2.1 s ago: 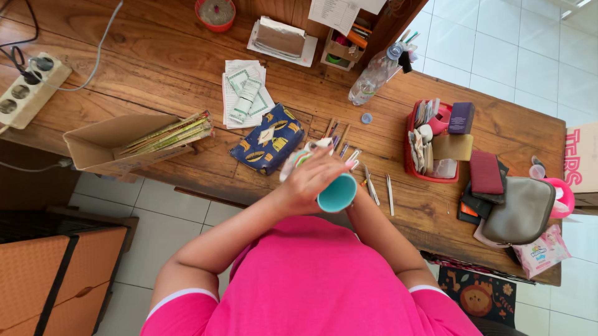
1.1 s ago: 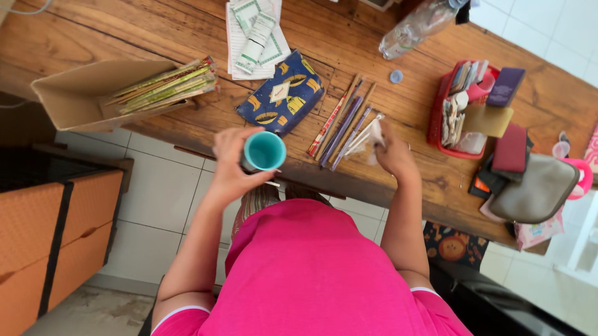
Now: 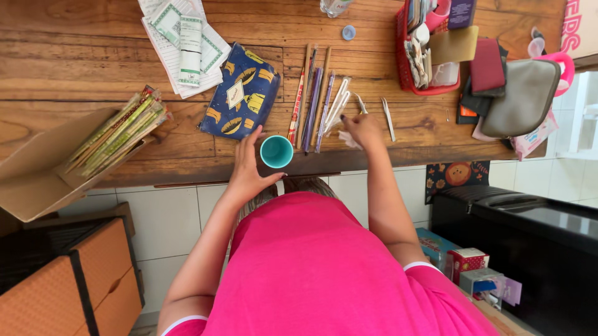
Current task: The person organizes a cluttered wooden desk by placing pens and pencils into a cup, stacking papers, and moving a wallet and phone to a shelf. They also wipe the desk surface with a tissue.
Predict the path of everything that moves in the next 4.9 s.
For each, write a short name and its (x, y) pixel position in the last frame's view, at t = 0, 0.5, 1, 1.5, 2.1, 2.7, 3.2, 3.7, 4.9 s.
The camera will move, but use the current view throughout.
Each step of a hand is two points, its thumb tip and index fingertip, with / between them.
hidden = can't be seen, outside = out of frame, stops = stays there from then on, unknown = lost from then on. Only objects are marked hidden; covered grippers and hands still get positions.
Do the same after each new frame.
teal cup: (277, 152) (277, 149) (275, 148) (317, 133) (331, 105) (338, 101) (315, 102) (311, 111) (258, 108)
crumpled white tissue: (349, 139) (354, 138) (360, 136) (371, 134) hidden hidden hidden (377, 139) (383, 99)
bunch of wrapped chopsticks and straws: (315, 101) (302, 95) (299, 102) (512, 205) hidden hidden (383, 121) (344, 111) (217, 263)
white wrapped straws: (336, 103) (324, 74) (373, 70) (530, 55) (476, 37) (399, 85) (333, 92) (368, 87) (320, 118)
left hand: (282, 176)/(259, 128) (280, 176)/(259, 129) (281, 164)/(266, 130) (322, 154)/(312, 119) (340, 132)/(332, 82) (341, 126)/(337, 78) (315, 123)/(313, 85) (307, 133)/(313, 95) (256, 128)/(248, 88)
right hand: (344, 119)/(350, 128) (296, 103)/(327, 91) (309, 101)/(318, 96) (386, 100)/(411, 77) (347, 100)/(361, 80) (356, 129)/(362, 92) (335, 135)/(335, 100) (374, 116)/(367, 118) (366, 102)/(364, 89)

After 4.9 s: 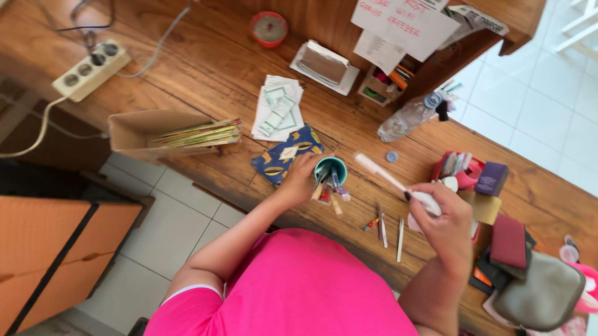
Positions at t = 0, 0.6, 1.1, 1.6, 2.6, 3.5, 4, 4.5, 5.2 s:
teal cup: (330, 172) (300, 180) (332, 209) (349, 211) (166, 167) (122, 112) (127, 112) (140, 115) (138, 115)
crumpled white tissue: (425, 203) (421, 220) (417, 233) (396, 239) (369, 246) (257, 174) hidden hidden (259, 150)
bunch of wrapped chopsticks and straws: (330, 189) (306, 199) (330, 226) (352, 226) (108, 182) (79, 110) (87, 103) (108, 109) (103, 109)
white wrapped straws: (385, 175) (295, 176) hidden hidden hidden hidden hidden hidden hidden
pink-handled metal tools: (382, 225) (382, 225) (382, 225) (390, 227) (370, 215) (275, 135) (267, 95) (265, 102) (279, 116)
bundle of yellow-green wrapped sticks: (198, 134) (198, 134) (198, 134) (198, 134) (198, 134) (198, 134) (213, 126) (217, 127) (224, 129)
left hand: (320, 185)/(330, 156) (299, 202)/(294, 167) (328, 220)/(336, 199) (340, 225)/(355, 200) (175, 186)/(134, 166) (110, 126)/(95, 93) (112, 122)/(103, 88) (125, 129)/(120, 95) (126, 127)/(118, 89)
right hand: (411, 199)/(413, 190) (299, 180)/(301, 172) (447, 218)/(427, 225) (393, 245)/(401, 241) (369, 218)/(370, 215) (261, 145)/(260, 149) (239, 108)/(246, 108) (248, 112)/(253, 112) (259, 123)/(263, 124)

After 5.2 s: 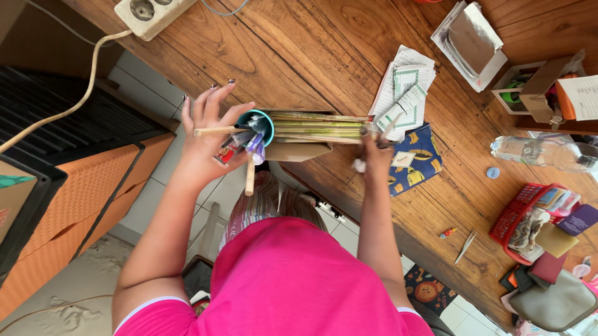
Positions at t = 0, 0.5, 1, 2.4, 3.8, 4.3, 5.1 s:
teal cup: (254, 129) (258, 130) (254, 131) (251, 141) stops
crumpled white tissue: (359, 165) (354, 159) (356, 152) (371, 268) hidden (290, 251) hidden
pink-handled metal tools: (388, 129) (392, 109) (394, 125) (356, 235) (228, 224) (243, 201) hidden
bundle of yellow-green wrapped sticks: (320, 128) (318, 128) (326, 129) (320, 144) stops
left hand: (251, 156)/(253, 107) (249, 156)/(251, 110) (246, 159)/(248, 114) (347, 227)/(357, 223) (222, 220)/(221, 212) (231, 200)/(231, 187) (239, 214)/(242, 197)
right hand: (366, 133)/(367, 134) (364, 124)/(368, 122) (371, 121)/(374, 121) (356, 236)/(349, 236) (252, 202)/(244, 187) (272, 219)/(265, 202) (283, 174)/(287, 165)

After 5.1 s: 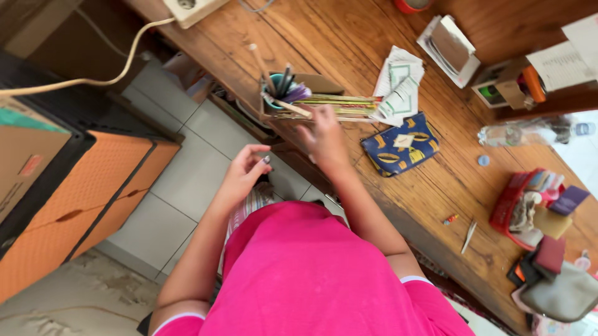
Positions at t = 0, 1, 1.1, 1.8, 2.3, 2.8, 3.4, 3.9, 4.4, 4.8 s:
crumpled white tissue: hidden (347, 156) (349, 156) (389, 209) (552, 209) (565, 245) outside (482, 294) (453, 271) (460, 259)
single wrapped wooden chopstick pair: hidden hidden hidden (427, 95) (499, 146) (488, 182) outside (496, 270) (501, 264) (501, 264)
left hand: (266, 164)/(268, 150) (282, 163)/(287, 155) (285, 165)/(291, 157) (432, 130)/(439, 136) (481, 171)/(485, 179) (508, 202)/(507, 209) (579, 307)/outside outside outside (518, 308)/(548, 257)
right hand: (308, 124)/(312, 114) (350, 125)/(349, 125) (353, 128)/(352, 127) (408, 177)/(395, 179) (563, 172)/outside (554, 215)/(583, 195) outside (498, 275)/(502, 277) (470, 247)/(471, 251) (465, 231)/(464, 231)

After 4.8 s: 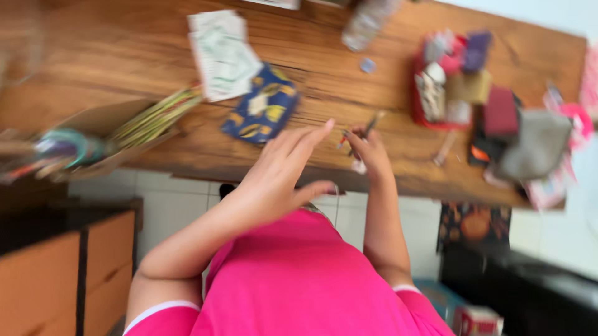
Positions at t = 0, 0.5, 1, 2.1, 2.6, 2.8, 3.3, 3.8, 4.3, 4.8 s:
crumpled white tissue: (359, 166) (199, 195) (130, 170) (85, 204) (92, 179) hidden hidden hidden hidden hidden
silver tweezers: (366, 131) (192, 149) (132, 124) (60, 193) (68, 139) hidden hidden hidden hidden hidden
small orange trinket: (343, 140) (163, 181) (102, 150) hidden hidden hidden hidden hidden hidden hidden
blue patterned pouch: (262, 105) (262, 105) (262, 105) (262, 105) (262, 105) (262, 105) (246, 90) (276, 101) (264, 102) (264, 102)
rolled green-printed receipts: (229, 67) (229, 67) (229, 67) (229, 67) (229, 67) (229, 67) (229, 67) (229, 67) (214, 36) (242, 49)
green-bordered papers: (224, 58) (224, 58) (224, 58) (224, 58) (224, 58) (224, 58) (224, 58) (224, 58) (224, 58) (215, 37)
left hand: (324, 202)/(316, 132) (146, 195)/(147, 192) (34, 209)/(2, 194) (24, 196)/(36, 189) (86, 201)/(88, 189) (73, 204)/(75, 193) (108, 189)/(109, 179) (157, 169)/(160, 159) (164, 174)/(165, 163) (142, 162)/(142, 151)
right hand: (348, 136)/(349, 137) (165, 181)/(162, 174) (99, 148)/(101, 143) (66, 205)/(55, 192) (70, 141)/(54, 137) (57, 149)/(39, 140) (239, 93)/(260, 103) (288, 112)/(301, 111) (199, 57)/(227, 49) (225, 66)/(245, 38)

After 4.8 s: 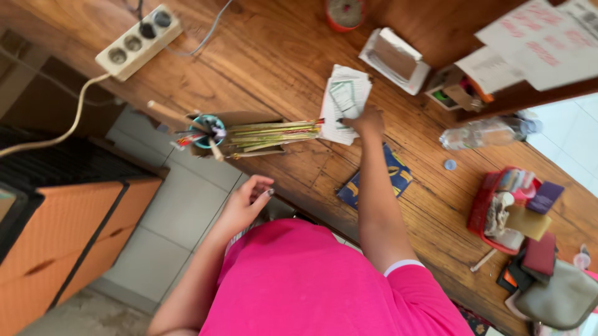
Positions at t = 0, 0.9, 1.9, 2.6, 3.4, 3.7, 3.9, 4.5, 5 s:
crumpled white tissue: hidden hidden (370, 141) (397, 174) (400, 165) (388, 154) (364, 143) (388, 134) (416, 123)
rolled green-printed receipts: (360, 114) (260, 149) (260, 135) stops
green-bordered papers: (344, 96) (250, 140) (350, 77) (407, 121) (407, 112) (394, 117) (397, 116) (397, 116) hidden
pinkish lined paper slips: hidden (333, 115) (333, 115) (346, 103) (333, 168) (335, 168) (335, 170) (337, 166) (338, 163)
white paper receipts: (346, 89) (346, 89) (346, 89) (346, 89) (346, 89) (346, 89) (346, 89) (346, 92) (390, 101)
left hand: (270, 195)/(271, 184) (269, 201)/(267, 188) (272, 197)/(272, 183) (346, 86)/(354, 66) (334, 148)/(341, 144) (341, 147)/(344, 128) (342, 154)/(338, 125) (346, 152)/(343, 122) (366, 107)/(370, 102)
right hand: (342, 124)/(369, 108) (276, 151)/(272, 131) (374, 108)/(376, 104) (399, 152)/(402, 149) (403, 139)/(405, 133) (394, 131)/(403, 124) (362, 116)/(365, 112) (348, 104)/(358, 102) (403, 112)/(404, 107)

